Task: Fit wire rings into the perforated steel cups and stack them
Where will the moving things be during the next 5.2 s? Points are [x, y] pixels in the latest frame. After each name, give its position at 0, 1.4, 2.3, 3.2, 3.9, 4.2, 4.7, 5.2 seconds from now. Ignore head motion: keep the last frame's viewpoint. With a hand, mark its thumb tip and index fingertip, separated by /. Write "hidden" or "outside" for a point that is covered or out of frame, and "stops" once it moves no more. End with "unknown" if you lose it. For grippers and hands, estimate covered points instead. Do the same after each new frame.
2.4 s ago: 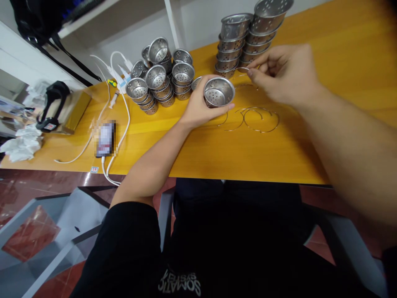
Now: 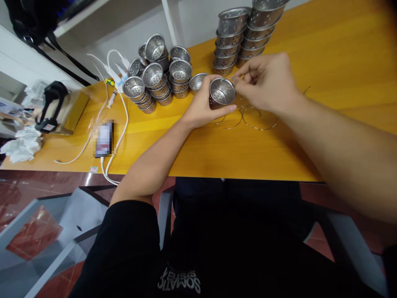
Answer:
thin wire ring: [232, 80] [231, 82] [228, 93] [228, 94] [227, 95] [227, 94] [228, 94] [227, 90]
right hand: [227, 85]/[231, 85] [227, 84]/[227, 83] [227, 100]/[231, 95] [225, 103]/[230, 98] [224, 105]/[230, 98] [224, 104]/[230, 99] [227, 105]/[230, 98] [227, 90]/[229, 90]

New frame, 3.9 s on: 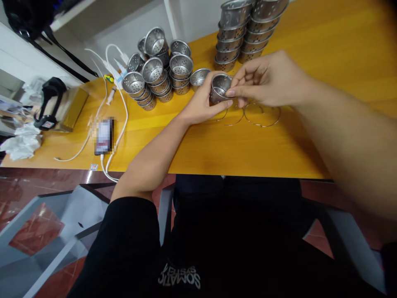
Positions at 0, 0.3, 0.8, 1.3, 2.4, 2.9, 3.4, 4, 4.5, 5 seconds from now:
perforated steel cup: [221, 88] [221, 88] [222, 87] [219, 85] [216, 84] [207, 63] [191, 48] [204, 64] [205, 68] [201, 65]
left hand: [228, 104]/[226, 71] [228, 104]/[226, 71] [229, 104]/[226, 70] [228, 99]/[222, 67] [228, 95]/[219, 66] [219, 72]/[210, 54] [196, 63]/[195, 64] [206, 76]/[206, 77] [205, 82]/[214, 59] [221, 88]/[227, 76]
right hand: [225, 101]/[231, 93] [225, 99]/[230, 94] [228, 99]/[231, 93] [228, 85]/[230, 85] [258, 42]/[243, 57] [256, 42]/[247, 61] [251, 46]/[248, 64] [239, 58]/[242, 67] [254, 44]/[254, 49] [277, 53]/outside

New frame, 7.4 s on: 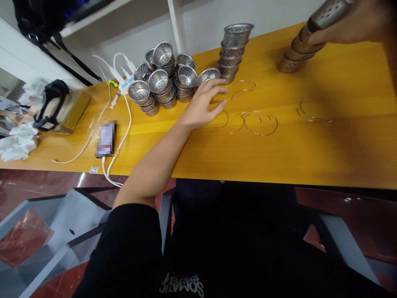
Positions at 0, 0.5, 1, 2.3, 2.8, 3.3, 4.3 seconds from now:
perforated steel cup: hidden hidden [256, 57] [224, 90] [226, 92] [224, 91] [221, 92]
perforated steel cup: hidden hidden [284, 35] [296, 76] stops
thin wire ring: hidden hidden hidden [252, 116] [252, 116] [252, 116] [255, 91]
left hand: [225, 102]/[227, 94] [224, 102]/[227, 95] [234, 106]/[230, 70] [230, 104]/[223, 69] [227, 106]/[222, 69] [227, 106]/[219, 69] [225, 107]/[217, 74]

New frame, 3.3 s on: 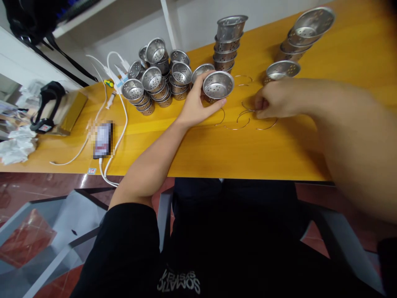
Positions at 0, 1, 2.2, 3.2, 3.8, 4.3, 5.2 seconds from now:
perforated steel cup: [217, 87] [215, 89] [214, 91] [222, 94] [224, 95] [219, 94] [219, 94]
thin wire ring: [246, 112] [249, 86] [244, 69] [235, 81] [232, 85] [232, 93] [230, 88]
left hand: [221, 102]/[212, 65] [219, 104]/[211, 70] [223, 104]/[214, 67] [228, 108]/[222, 75] [236, 112]/[226, 74] [227, 106]/[224, 84] [229, 106]/[222, 77]
right hand: [257, 114]/[261, 114] [259, 97]/[251, 89] [241, 71]/[242, 73] [231, 85]/[229, 87] [222, 88]/[227, 88] [233, 103]/[233, 92] [226, 96]/[230, 80]

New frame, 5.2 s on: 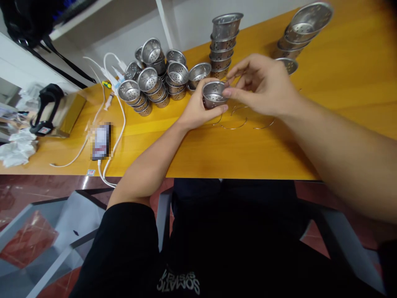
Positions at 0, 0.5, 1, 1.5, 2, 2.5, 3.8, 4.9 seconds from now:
perforated steel cup: [215, 94] [214, 93] [215, 93] [209, 85] [131, 42] [143, 43] [142, 55] [142, 55]
perforated steel cup: [287, 66] [287, 66] [287, 66] hidden hidden hidden [276, 69] [216, 94]
thin wire ring: [224, 89] [220, 91] [215, 94] hidden hidden hidden hidden hidden
left hand: [225, 106]/[218, 77] [222, 107]/[216, 77] [222, 106]/[217, 73] [219, 101]/[207, 61] [135, 59]/[117, 36] [148, 58]/[134, 38] [217, 103]/[217, 87] [223, 106]/[217, 75]
right hand: [221, 96]/[225, 80] [224, 103]/[219, 97] [223, 107]/[213, 101] [235, 84]/[231, 67] [240, 77]/[235, 73] [239, 79]/[234, 76] [266, 69]/[261, 67] [230, 105]/[224, 103]

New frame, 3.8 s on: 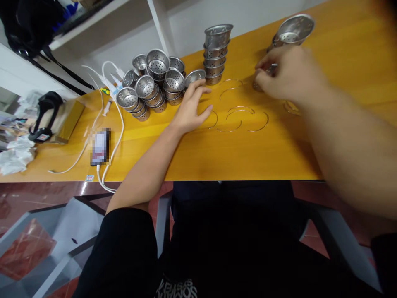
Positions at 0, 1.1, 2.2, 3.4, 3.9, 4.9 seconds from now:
perforated steel cup: [265, 76] [210, 100] [223, 117] [208, 104] [205, 100] [210, 101]
thin wire ring: [243, 108] hidden [244, 111] [236, 88] [229, 82] [221, 89]
left hand: [212, 108]/[212, 93] [218, 111]/[211, 82] [230, 133]/[228, 106] [218, 115]/[211, 90] [218, 110]/[208, 80] [223, 112]/[211, 82]
right hand: [257, 75]/[253, 74] [224, 111]/[218, 109] [250, 114]/[253, 114] [240, 91]/[239, 88] [226, 83]/[230, 82] [218, 91]/[221, 93]

